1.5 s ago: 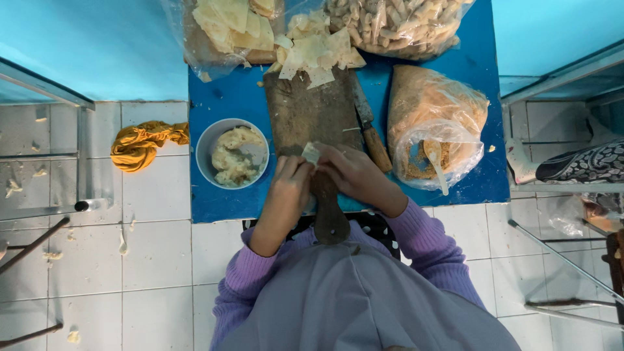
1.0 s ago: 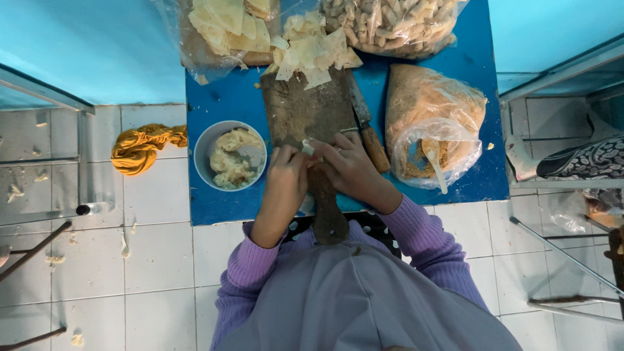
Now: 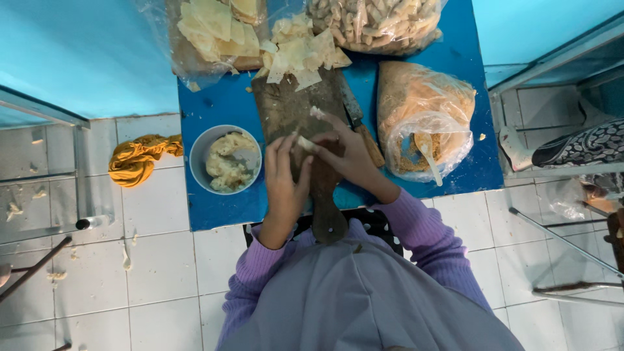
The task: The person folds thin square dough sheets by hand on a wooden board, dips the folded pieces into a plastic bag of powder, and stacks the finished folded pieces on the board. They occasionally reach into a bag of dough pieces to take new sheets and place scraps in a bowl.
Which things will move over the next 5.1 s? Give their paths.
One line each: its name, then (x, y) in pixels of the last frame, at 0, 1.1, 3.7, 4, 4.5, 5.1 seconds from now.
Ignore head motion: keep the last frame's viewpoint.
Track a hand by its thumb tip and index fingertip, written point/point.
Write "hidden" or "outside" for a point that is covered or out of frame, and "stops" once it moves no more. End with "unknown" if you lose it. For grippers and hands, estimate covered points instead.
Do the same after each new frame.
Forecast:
small stack of dough sheets: hidden hidden outside (270, 145) (279, 153) (273, 154)
left hand: (308, 159)/(294, 135) (321, 167)/(303, 138) (295, 163)/(302, 143) (262, 167)/(280, 139) (276, 177)/(277, 145) (293, 173)/(271, 143)

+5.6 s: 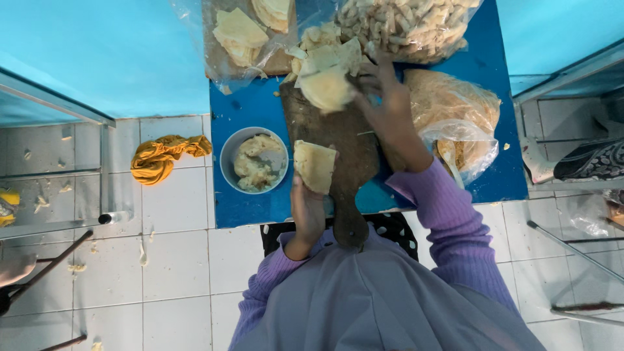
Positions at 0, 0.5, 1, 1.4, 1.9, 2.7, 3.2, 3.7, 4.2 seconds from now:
small stack of dough sheets: (314, 165) (316, 161) (304, 164) (310, 167) (321, 163) (305, 170) (332, 156) (335, 139) (335, 142)
small stack of dough sheets: (326, 89) (311, 93) stops
torn dough sheet: hidden hidden (332, 161) (367, 156) (390, 154) (390, 154) (368, 158) (385, 168) (400, 166)
left hand: (296, 178)/(310, 152) (302, 185)/(308, 156) (308, 170)/(305, 147) (289, 173)/(308, 151) (309, 173)/(322, 147) (296, 168)/(301, 148) (334, 154)/(334, 147) (343, 136)/(333, 125) (355, 134)/(352, 116)
right hand: (351, 97)/(370, 57) (317, 184)/(331, 149) (344, 156)/(350, 128) (379, 140)/(387, 108) (333, 166)/(342, 134) (335, 144)/(332, 123) (372, 152)/(375, 123) (393, 168)/(394, 148) (406, 167)/(407, 154)

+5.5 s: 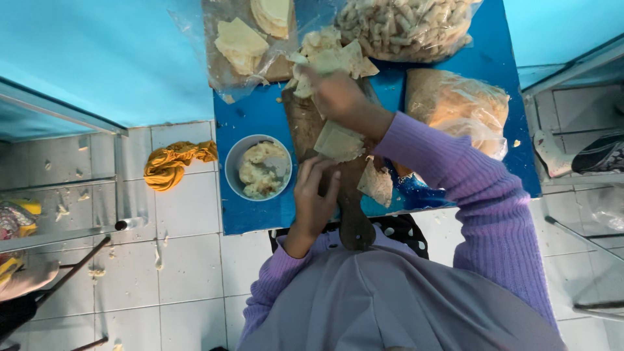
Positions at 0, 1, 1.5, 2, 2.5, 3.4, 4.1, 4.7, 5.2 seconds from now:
small stack of dough sheets: (308, 82) (338, 163) (335, 173) (313, 181) (306, 181) (335, 176) (299, 180) (329, 181) (326, 179)
torn dough sheet: (375, 182) hidden hidden hidden (379, 183) (396, 187) stops
left hand: (336, 175)/(333, 164) (337, 175)/(336, 153) (333, 181)/(330, 153) (311, 193)/(304, 165) (303, 193)/(295, 165) (329, 190)/(329, 161) (288, 192)/(289, 166) (311, 192)/(331, 173) (316, 191)/(327, 165)
right hand: (316, 93)/(305, 67) (352, 173)/(355, 144) (367, 165)/(366, 141) (356, 162)/(353, 145) (374, 174)/(380, 142) (345, 192)/(351, 172) (353, 173)/(351, 161) (337, 199)/(341, 179) (336, 194)/(339, 179)

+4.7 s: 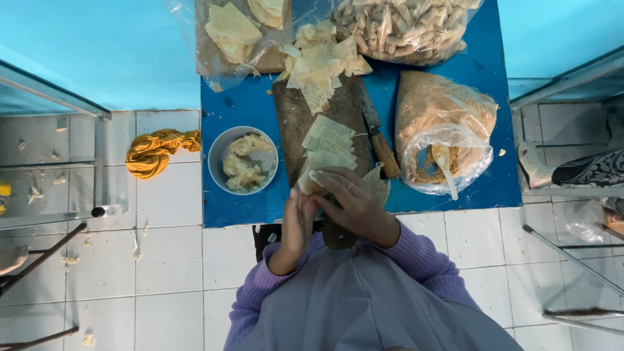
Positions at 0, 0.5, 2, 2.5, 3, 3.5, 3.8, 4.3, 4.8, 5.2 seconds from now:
small stack of dough sheets: (311, 179) (307, 177) (334, 177) (337, 181) (337, 181) hidden hidden hidden hidden hidden
torn dough sheet: (376, 184) (376, 184) (376, 184) (376, 184) (376, 184) (376, 184) (371, 196) (375, 191) hidden hidden
small stack of dough sheets: hidden hidden hidden hidden (326, 68) (334, 173) (327, 184) (318, 176) (315, 169) (303, 170)
left hand: (291, 190)/(313, 171) (295, 189)/(309, 162) (325, 186)/(321, 165) (325, 190)/(323, 173) (325, 193)/(320, 170) (311, 183)/(332, 172) (327, 192)/(331, 184) (308, 184)/(316, 171) (310, 184)/(315, 166) (292, 185)/(302, 168)
right hand: (317, 198)/(321, 177) (316, 193)/(320, 177) (345, 179)/(353, 151) (341, 123)/(336, 94) (338, 78)/(326, 50) (359, 189)/(370, 165) (373, 196)/(374, 159) (387, 182)/(395, 146) (330, 138)/(335, 101) (324, 54)/(315, 21)

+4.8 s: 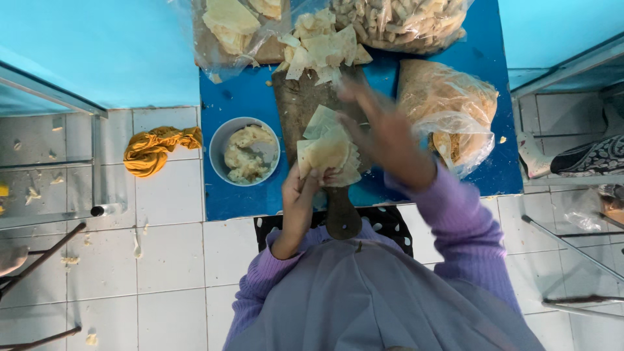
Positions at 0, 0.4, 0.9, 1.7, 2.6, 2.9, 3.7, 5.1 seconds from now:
white bowl of paste: (244, 151) (244, 151) (244, 151) (244, 151) (244, 151) (244, 151) (272, 161) (255, 159)
small stack of dough sheets: (320, 156) (307, 158) (308, 161) (311, 167) (340, 172) stops
left hand: (315, 170)/(320, 152) (297, 172)/(306, 155) (306, 172)/(310, 157) (314, 174)/(313, 167) (331, 180)/(327, 168) (315, 180)/(302, 171) (289, 181)/(268, 177) (285, 179)/(219, 159)
right hand: (336, 123)/(341, 84) (326, 41)/(316, 6) (322, 155)/(309, 117) (350, 23)/(351, 9) (351, 177)/(362, 148) (356, 173)/(363, 146) (310, 183)/(286, 162) (338, 168)/(320, 159)

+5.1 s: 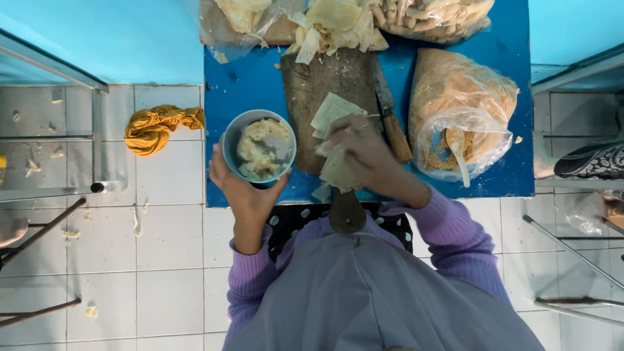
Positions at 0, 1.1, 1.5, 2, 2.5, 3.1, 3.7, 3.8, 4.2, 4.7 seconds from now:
left hand: (289, 169)/(221, 145) (339, 184)/(338, 164) (337, 182)/(337, 163) (336, 179)/(331, 154) (338, 161)/(332, 136) (337, 160)/(332, 136) stops
right hand: (345, 161)/(327, 151) (352, 186)/(342, 153) (357, 163)/(338, 131) (363, 122)/(344, 113) (349, 142)/(339, 107) (352, 151)/(336, 117) (352, 111)/(331, 99) (348, 112)/(331, 100) (345, 124)/(334, 91) (349, 122)/(347, 91)

